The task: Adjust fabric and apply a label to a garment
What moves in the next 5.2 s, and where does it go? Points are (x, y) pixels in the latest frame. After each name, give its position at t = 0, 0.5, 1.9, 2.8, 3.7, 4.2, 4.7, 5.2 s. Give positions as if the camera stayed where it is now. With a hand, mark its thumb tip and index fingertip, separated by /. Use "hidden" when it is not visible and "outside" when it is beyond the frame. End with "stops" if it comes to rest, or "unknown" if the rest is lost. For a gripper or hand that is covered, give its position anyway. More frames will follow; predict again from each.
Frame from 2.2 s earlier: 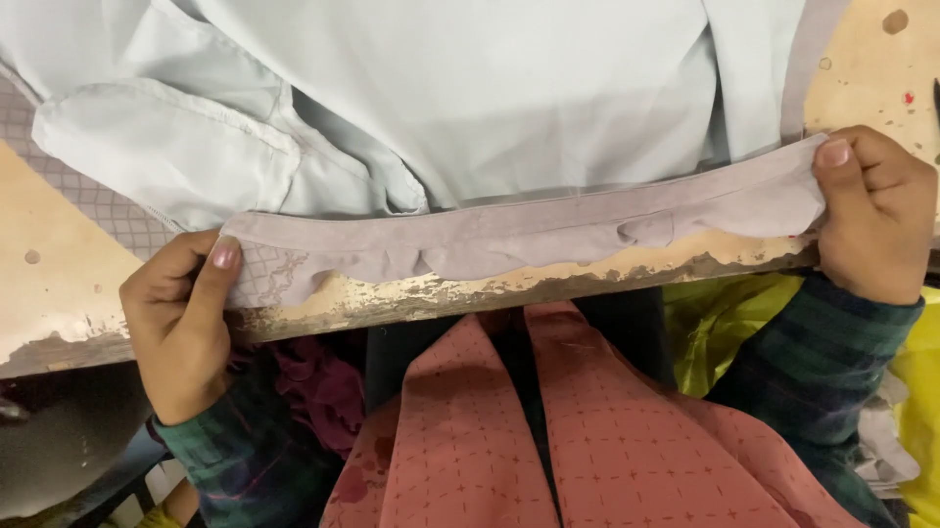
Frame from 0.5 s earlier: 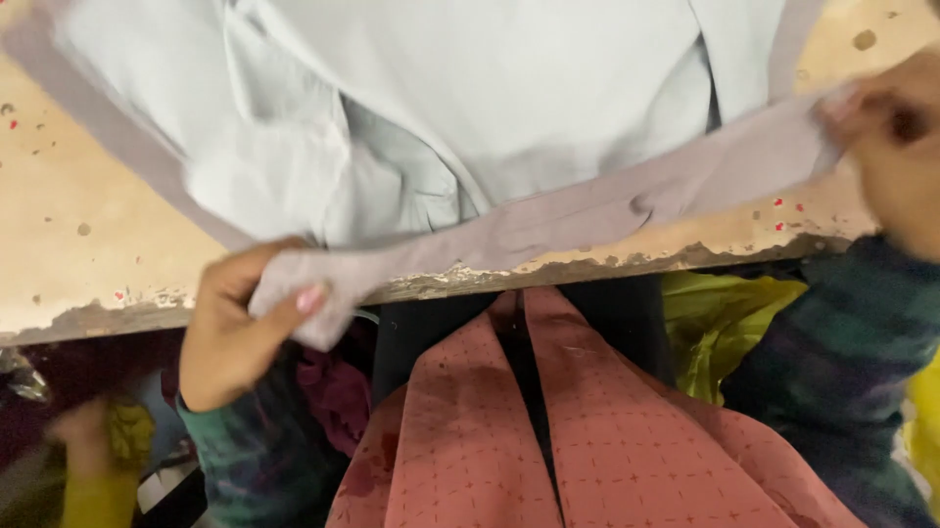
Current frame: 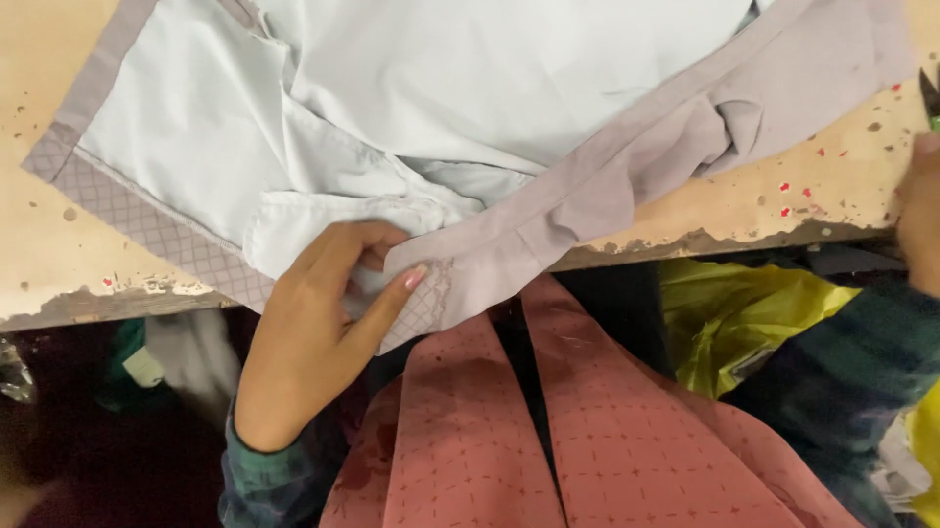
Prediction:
green thread snips: hidden hidden (601, 255) (602, 254) (605, 267) (602, 273) (602, 275) (589, 273)
left hand: (415, 276)/(406, 249) (535, 243)/(472, 274) (570, 217)/(540, 258) (569, 217)/(556, 255) (565, 220)/(544, 266) (569, 225)/(560, 261) stops

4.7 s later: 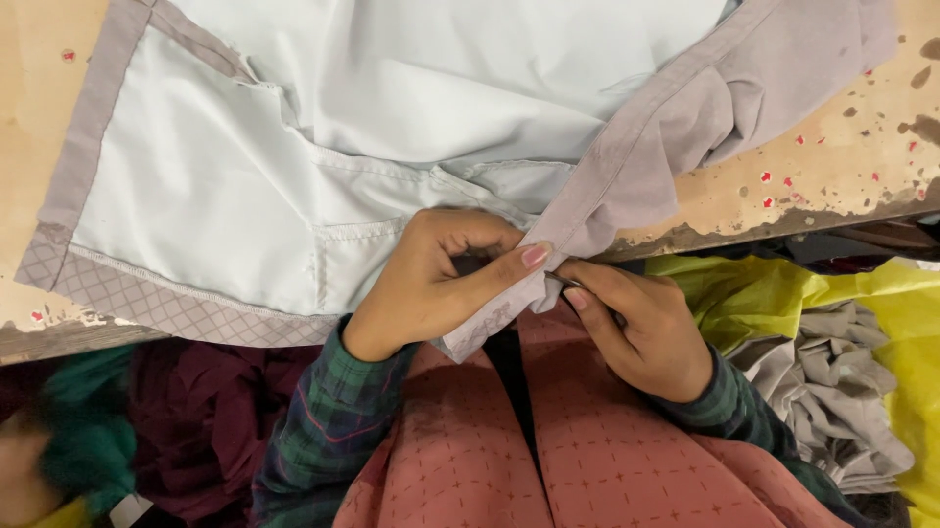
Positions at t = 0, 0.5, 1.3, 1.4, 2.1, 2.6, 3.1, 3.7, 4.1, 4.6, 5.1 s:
green thread snips: (582, 292) (569, 290) (574, 316) (564, 304) (543, 302) (542, 302) (557, 303) stops
left hand: (544, 251)/(540, 285) (546, 253)/(535, 291) (540, 238)/(534, 270) (541, 238)/(541, 266) (540, 240)/(545, 265) (542, 241)/(538, 272) stops
right hand: (577, 295)/(562, 267) (577, 297)/(563, 281) (567, 326)/(541, 304) (566, 314)/(545, 286) (551, 315)/(534, 288) (550, 313)/(532, 286) (549, 307)/(533, 284) (559, 307)/(541, 281) stops

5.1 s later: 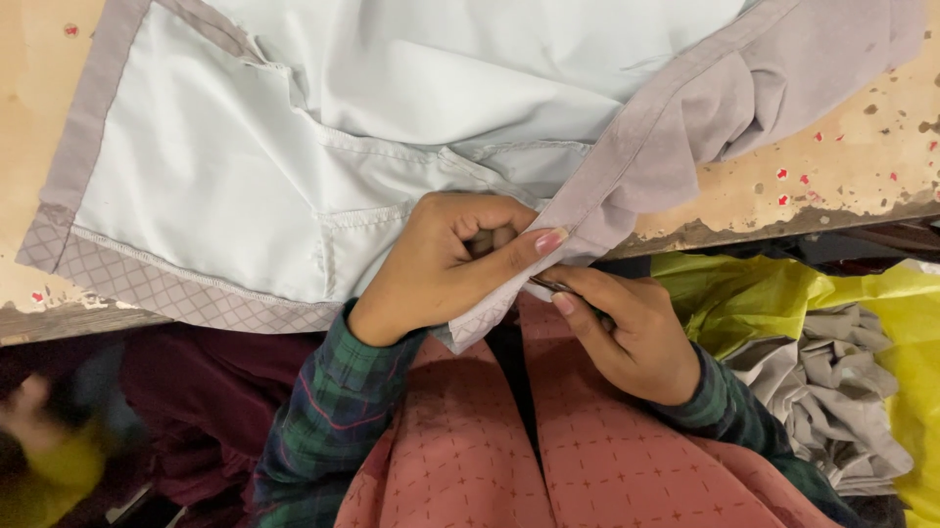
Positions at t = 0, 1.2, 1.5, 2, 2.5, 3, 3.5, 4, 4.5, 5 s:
green thread snips: (567, 293) (565, 305) (631, 282) (585, 282) (581, 282) (580, 279) (557, 281) (605, 336) (597, 277) (619, 285)
left hand: (556, 236)/(549, 265) (558, 238)/(540, 274) (553, 234)/(535, 270) (550, 230)/(515, 272) (550, 233)/(512, 276) (551, 233)/(515, 275) (554, 238)/(522, 280) (550, 229)/(514, 273) stops
right hand: (563, 301)/(548, 274) (573, 301)/(546, 305) (609, 288)/(588, 275) (583, 289)/(569, 264) (576, 290)/(562, 266) (576, 287)/(561, 266) (567, 293)/(563, 279) (555, 320)/(553, 309) (575, 254)/(575, 266) (557, 266)/(577, 258)

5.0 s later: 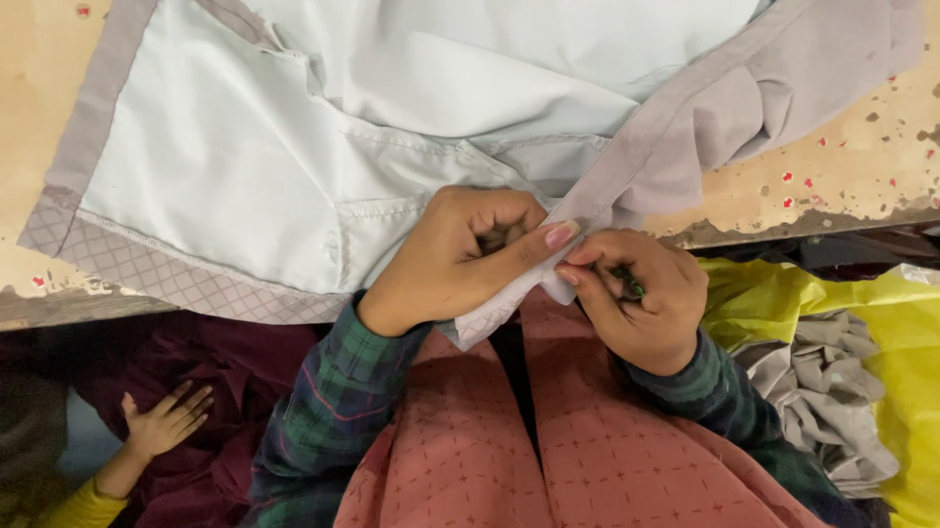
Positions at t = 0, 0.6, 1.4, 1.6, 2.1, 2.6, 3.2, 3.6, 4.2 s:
grey garment with pale lining: (426, 125) (428, 125) (427, 121) (426, 124) (433, 129) (462, 95) (503, 91) (456, 111) (478, 121)
green thread snips: (627, 282) (583, 296) (605, 306) (596, 305) (547, 385) outside outside stops
left hand: (567, 231)/(524, 274) (569, 231)/(499, 269) (568, 226)/(504, 271) (568, 228)/(508, 272) (572, 227)/(513, 266) (588, 226)/(543, 266) (524, 279)/(517, 277) (365, 279)/(366, 276) (305, 293)/(313, 300)
right hand: (564, 263)/(584, 256) (600, 263)/(583, 262) (547, 276)/(555, 277) (559, 280)/(563, 275) (538, 331)/(536, 336) outside (859, 93)/(862, 91) (786, 153)/(778, 107) (906, 61)/(896, 88)

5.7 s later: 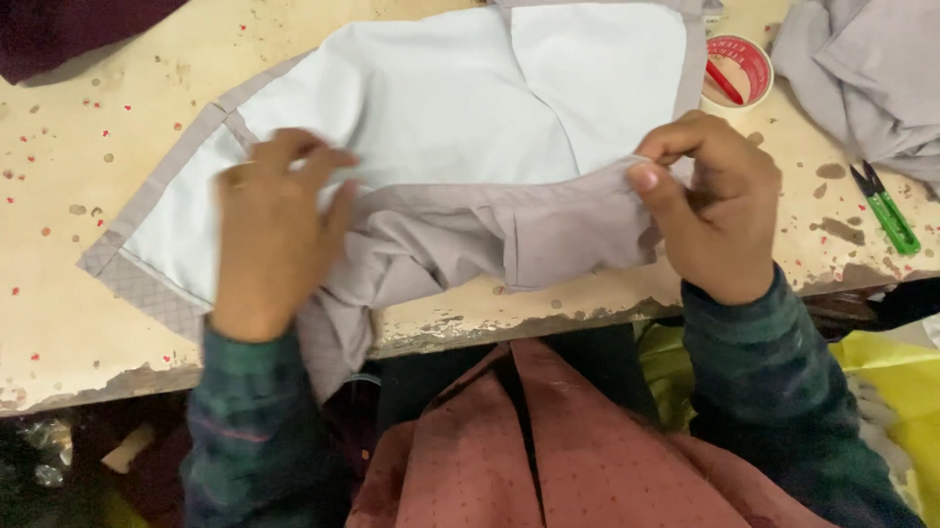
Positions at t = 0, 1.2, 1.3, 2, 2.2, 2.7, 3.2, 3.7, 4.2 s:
grey garment with pale lining: (426, 183) (410, 141) stops
left hand: (364, 194)/(362, 173) (506, 198)/(510, 184) (508, 201)/(511, 185) (513, 197)/(511, 190) (521, 202)/(518, 190) (500, 188)/(519, 192) (504, 200)/(498, 200) (523, 203)/(515, 189) (454, 215)/(456, 203)
right hand: (644, 153)/(644, 167) (603, 113)/(602, 114) (603, 115)/(603, 116) (587, 115)/(582, 121) (550, 163)/(530, 145) (544, 173)/(542, 193) (555, 168)/(555, 191) (530, 183)/(529, 188) (552, 272)/(515, 149)

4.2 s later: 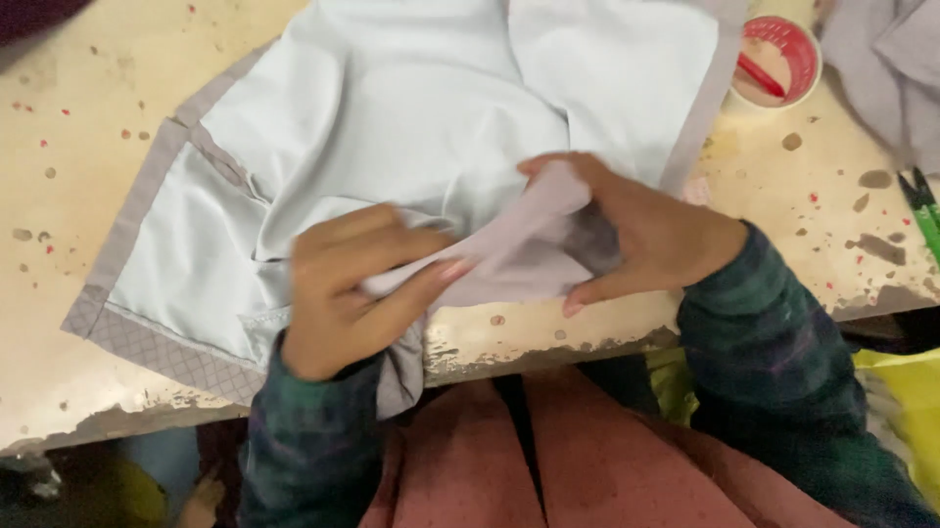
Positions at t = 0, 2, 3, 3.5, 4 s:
grey garment with pale lining: (411, 169) (354, 187) (429, 187) (411, 166) (382, 132)
right hand: (570, 310)/(529, 166) (737, 113)/(720, 108) (672, 195)/(680, 159) unknown

